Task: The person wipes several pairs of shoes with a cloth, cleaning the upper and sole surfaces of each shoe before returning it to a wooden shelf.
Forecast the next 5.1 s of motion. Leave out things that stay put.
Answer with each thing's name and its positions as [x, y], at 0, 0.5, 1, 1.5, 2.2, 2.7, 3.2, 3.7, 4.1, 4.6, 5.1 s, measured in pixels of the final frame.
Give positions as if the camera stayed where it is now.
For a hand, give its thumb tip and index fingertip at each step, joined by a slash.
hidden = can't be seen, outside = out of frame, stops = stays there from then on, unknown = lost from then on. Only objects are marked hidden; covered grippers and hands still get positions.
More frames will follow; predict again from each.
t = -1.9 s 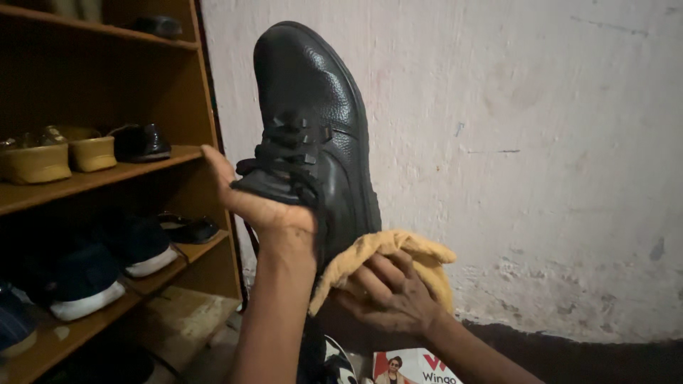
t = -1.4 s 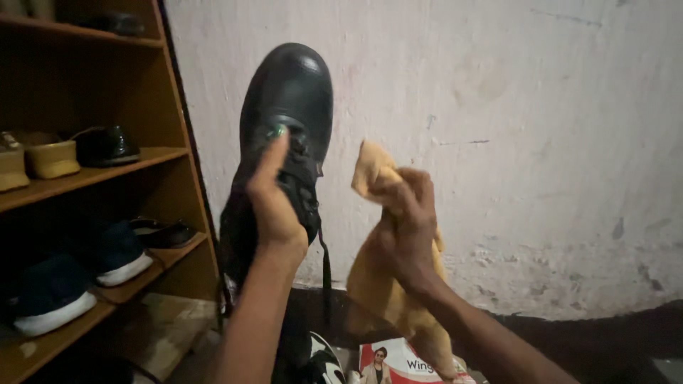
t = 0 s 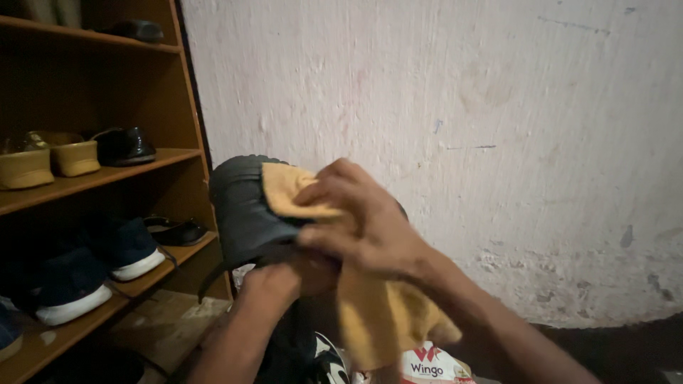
black leather lace-up boot: [256, 213] [265, 205] [287, 201] [317, 206] [342, 229] [345, 157] [328, 176] [322, 268] [344, 158] [321, 273] [313, 196]
yellow cloth: [368, 288] [366, 294] [370, 284] [377, 281] [388, 256] [346, 235] [355, 266] [375, 249] [345, 226] [375, 258] [358, 239]
left hand: [361, 271]/[359, 269] [374, 267]/[376, 268] [379, 255]/[382, 256] [269, 138]/[307, 157] [314, 150]/[350, 153] [242, 152]/[287, 195] [260, 115]/[328, 139] [308, 135]/[368, 147] [219, 118]/[279, 156] [296, 120]/[364, 130] [253, 129]/[313, 162]
right hand: [318, 226]/[310, 202] [318, 228]/[304, 194] [343, 190]/[341, 162] [344, 204]/[339, 181] [350, 144]/[336, 138] [322, 224]/[313, 180] [327, 180]/[310, 148] [325, 134]/[311, 132] [314, 256]/[308, 203] [331, 155]/[320, 124] [341, 178]/[329, 148]

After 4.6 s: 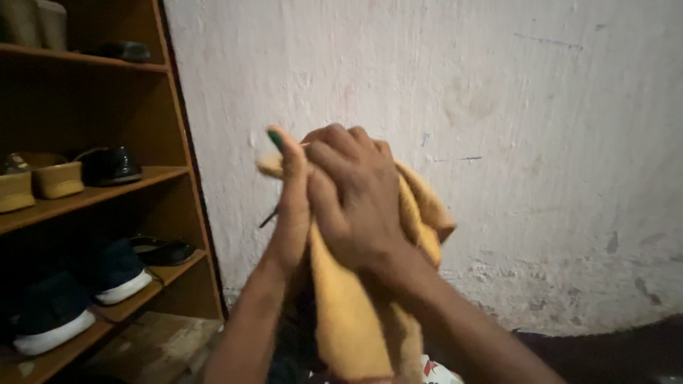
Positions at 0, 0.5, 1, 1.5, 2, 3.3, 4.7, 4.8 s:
black leather lace-up boot: [304, 293] [297, 215] [283, 227] [319, 213] [312, 215] hidden [298, 200] [289, 195]
yellow cloth: [357, 277] [340, 259] [332, 259] [360, 251] [349, 276] [350, 252] [325, 270] [323, 270]
left hand: [278, 143]/[346, 150] [237, 151]/[296, 182] [224, 103]/[315, 119] [270, 111]/[358, 164] [266, 123]/[337, 157] [239, 118]/[324, 135] [201, 108]/[284, 124] [205, 106]/[286, 125]
right hand: [313, 176]/[303, 146] [323, 200]/[312, 169] [319, 201]/[315, 152] [362, 135]/[356, 124] [341, 176]/[330, 143] [288, 164]/[277, 144] [301, 284]/[315, 238] [308, 261]/[313, 219]

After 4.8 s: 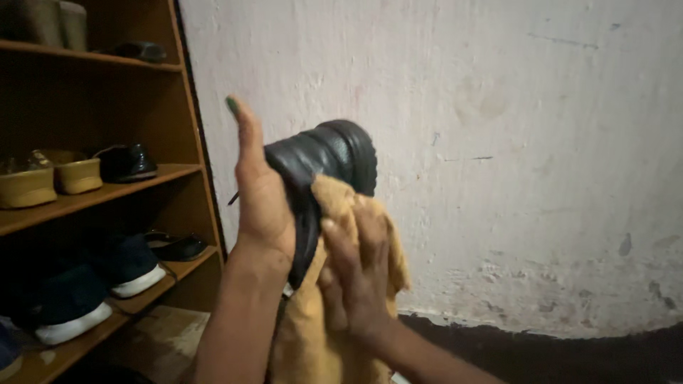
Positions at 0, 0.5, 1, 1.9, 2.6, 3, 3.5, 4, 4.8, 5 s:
black leather lace-up boot: [309, 197] [340, 212] [312, 188] [319, 177] [314, 234] [334, 250] [327, 243] [329, 238] [331, 209] [320, 297]
yellow cloth: [341, 272] [408, 239] [353, 247] [340, 263] [392, 269] [392, 248] [377, 247] [378, 251] [376, 255] [387, 253]
left hand: [231, 112]/[307, 129] [286, 103]/[378, 149] [233, 96]/[325, 128] [217, 114]/[256, 137] [223, 113]/[293, 140] [294, 136]/[353, 159] [284, 124]/[349, 158] [303, 131]/[344, 156] [305, 129]/[345, 159] [329, 117]/[371, 152]
right hand: [326, 263]/[332, 222] [384, 101]/[374, 98] [321, 271]/[331, 215] [299, 285]/[298, 249] [368, 256]/[364, 234] [370, 201]/[348, 169] [361, 241]/[350, 202] [369, 208]/[354, 176] [345, 268]/[345, 232] [358, 194]/[340, 163]

